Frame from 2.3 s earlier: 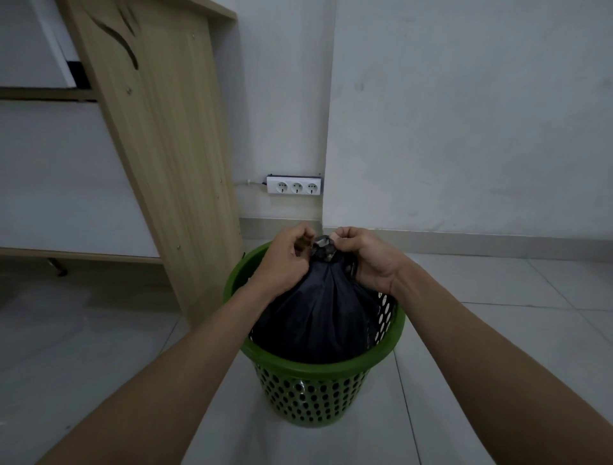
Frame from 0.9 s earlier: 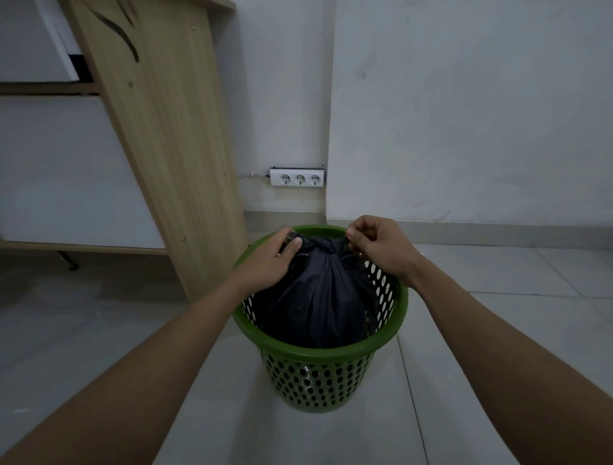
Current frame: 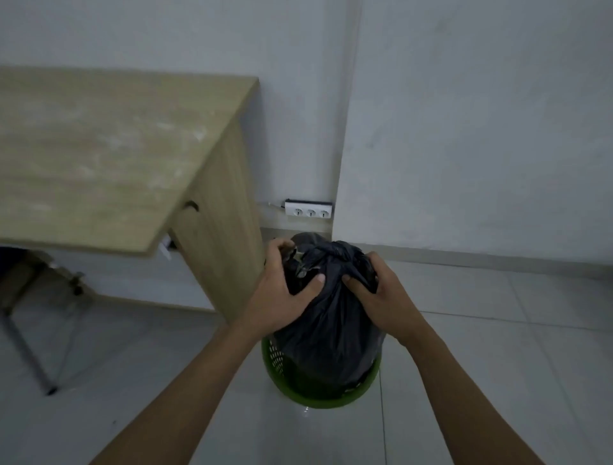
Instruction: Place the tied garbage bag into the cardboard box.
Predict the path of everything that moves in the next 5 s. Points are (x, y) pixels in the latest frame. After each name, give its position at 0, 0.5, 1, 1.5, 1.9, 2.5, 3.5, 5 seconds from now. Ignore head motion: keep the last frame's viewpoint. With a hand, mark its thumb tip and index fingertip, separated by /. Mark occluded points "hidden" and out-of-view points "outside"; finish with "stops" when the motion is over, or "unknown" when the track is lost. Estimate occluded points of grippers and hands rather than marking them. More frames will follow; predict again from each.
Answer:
full tied black garbage bag: (328, 309) hidden hidden hidden hidden hidden outside outside

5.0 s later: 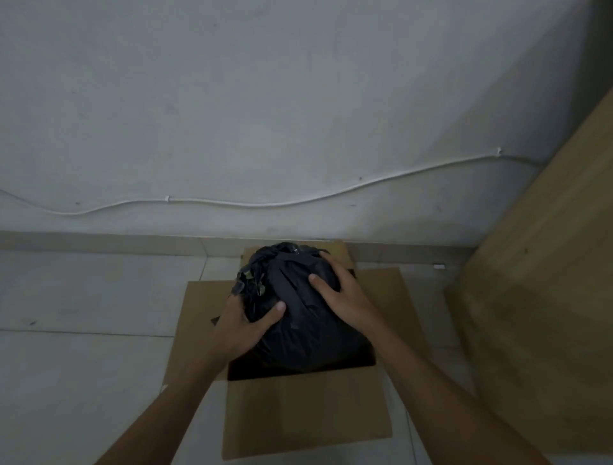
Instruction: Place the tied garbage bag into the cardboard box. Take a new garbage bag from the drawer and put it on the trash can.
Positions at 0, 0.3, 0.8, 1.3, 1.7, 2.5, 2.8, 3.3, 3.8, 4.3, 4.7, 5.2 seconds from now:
full tied black garbage bag: (299, 309) (301, 328) (297, 323) (339, 320) (339, 320) (339, 320) (339, 320) hidden hidden hidden hidden hidden
left hand: (286, 302)/(270, 273) (297, 349)/(269, 293) (298, 346)/(291, 309) (304, 297)/(299, 253) unknown
right hand: (308, 271)/(317, 249) (312, 315)/(330, 280) (300, 326)/(308, 295) (329, 265)/(340, 254) unknown

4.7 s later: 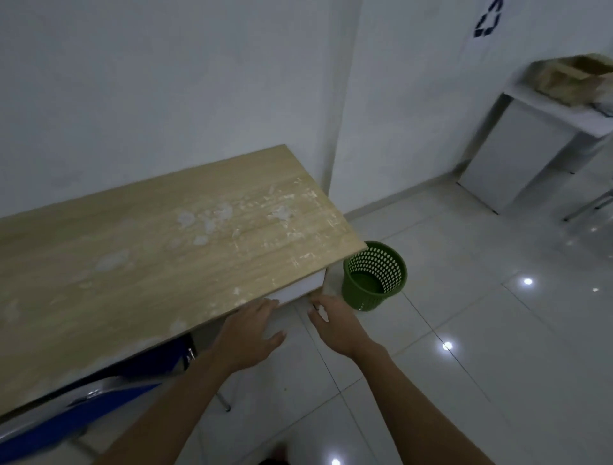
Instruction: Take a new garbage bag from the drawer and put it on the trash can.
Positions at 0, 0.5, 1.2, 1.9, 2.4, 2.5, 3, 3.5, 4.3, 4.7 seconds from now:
new empty black garbage bag: hidden hidden hidden hidden (302, 293) (302, 293) (302, 293) (294, 299) (312, 303) (288, 279)
white desk drawer: (299, 287) (299, 287) (290, 291) (307, 282) (312, 295) stops
left hand: (288, 329)/(278, 299) (291, 301)/(275, 268) (288, 323)/(274, 275) (297, 319)/(275, 273) (282, 332)/(270, 280) (281, 332)/(269, 281) (286, 334)/(268, 282) (286, 335)/(269, 282) (262, 324)/(262, 287) (253, 279)/(253, 269)
right hand: (309, 310)/(309, 301) (307, 290)/(304, 289) (301, 279)/(297, 274) (305, 290)/(302, 294) (318, 312)/(314, 317) (319, 312)/(314, 317) (331, 310)/(330, 308) (313, 294)/(325, 291) (324, 287)/(319, 281) (298, 265)/(291, 255)

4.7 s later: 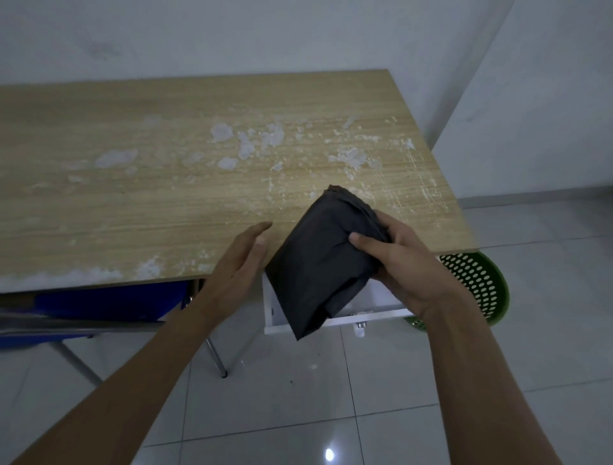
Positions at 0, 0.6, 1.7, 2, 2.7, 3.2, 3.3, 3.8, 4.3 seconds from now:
new empty black garbage bag: (324, 257) (299, 220) (290, 205) (290, 205) (290, 205) (298, 223) (303, 239) (408, 266) outside
white desk drawer: (352, 305) (352, 305) (356, 295) (356, 288) (349, 274) (343, 276) stops
left hand: (264, 236)/(274, 220) (292, 259)/(282, 222) (283, 241)/(270, 211) (278, 238)/(271, 213) (283, 245)/(272, 212) (268, 241)/(274, 239) (270, 249)/(283, 245) (364, 269)/(391, 287) unknown
right hand: (349, 236)/(341, 215) (327, 226)/(336, 221) (360, 329)/(359, 326) (358, 315)/(357, 311) (347, 285)/(346, 283) (356, 294)/(352, 288) (361, 278)/(355, 280) (469, 249)/(435, 248) outside

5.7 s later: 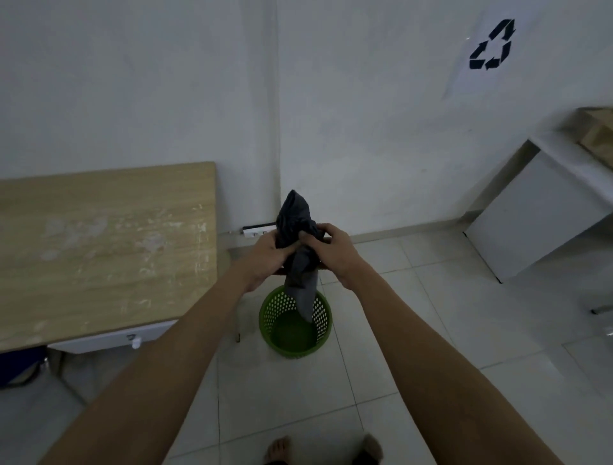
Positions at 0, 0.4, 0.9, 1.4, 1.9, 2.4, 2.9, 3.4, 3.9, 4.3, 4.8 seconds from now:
new empty black garbage bag: (300, 254) (298, 249) (298, 293) (297, 325) (293, 312) (295, 317) (299, 317) (301, 315) (290, 309) stops
left hand: (306, 237)/(306, 233) (281, 240)/(271, 235) (284, 288)/(278, 283) (287, 301)/(284, 296) (276, 317)/(271, 308) (277, 303)/(276, 306) (285, 301)/(283, 304) (278, 300)/(279, 300) (248, 321)/(241, 318) (288, 307)/(289, 299) (277, 299)/(274, 288)
right hand: (299, 234)/(306, 232) (317, 236)/(318, 244) (311, 281)/(310, 286) (295, 313)/(292, 307) (309, 290)/(309, 288) (308, 287)/(307, 284) (308, 289)/(310, 283) (296, 296)/(301, 288) (327, 293)/(323, 295) (321, 294)/(320, 287) (308, 289)/(305, 281)

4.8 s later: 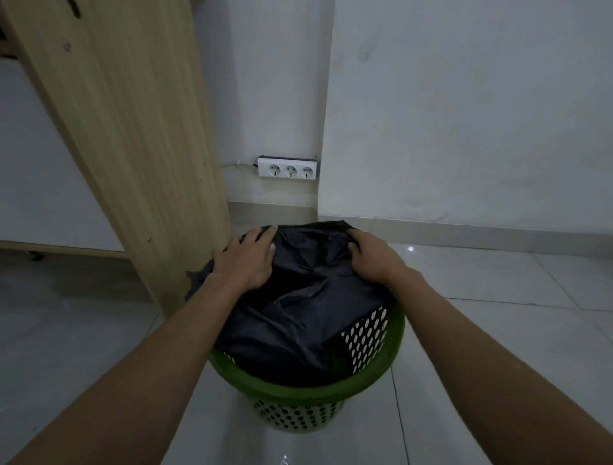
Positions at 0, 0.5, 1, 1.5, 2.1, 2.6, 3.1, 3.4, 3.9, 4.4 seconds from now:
new empty black garbage bag: (299, 292) (291, 294) (290, 298) (297, 322) (301, 306) (306, 268) (318, 278) (317, 276) (313, 282) (313, 281)
left hand: (272, 244)/(272, 227) (251, 238)/(247, 251) (277, 269)/(260, 290) (209, 373)/(192, 378) (213, 351)/(205, 365) (307, 335)/(286, 304) (313, 364)/(324, 370) (308, 377)/(311, 372) (287, 360)/(268, 304) (328, 259)/(325, 235)
right hand: (348, 245)/(346, 232) (361, 228)/(366, 224) (319, 312)/(309, 283) (412, 334)/(429, 342) (381, 375)/(402, 325) (372, 322)/(379, 316) (389, 341)/(388, 333) (419, 327)/(415, 308) (356, 307)/(375, 272) (346, 236)/(349, 221)

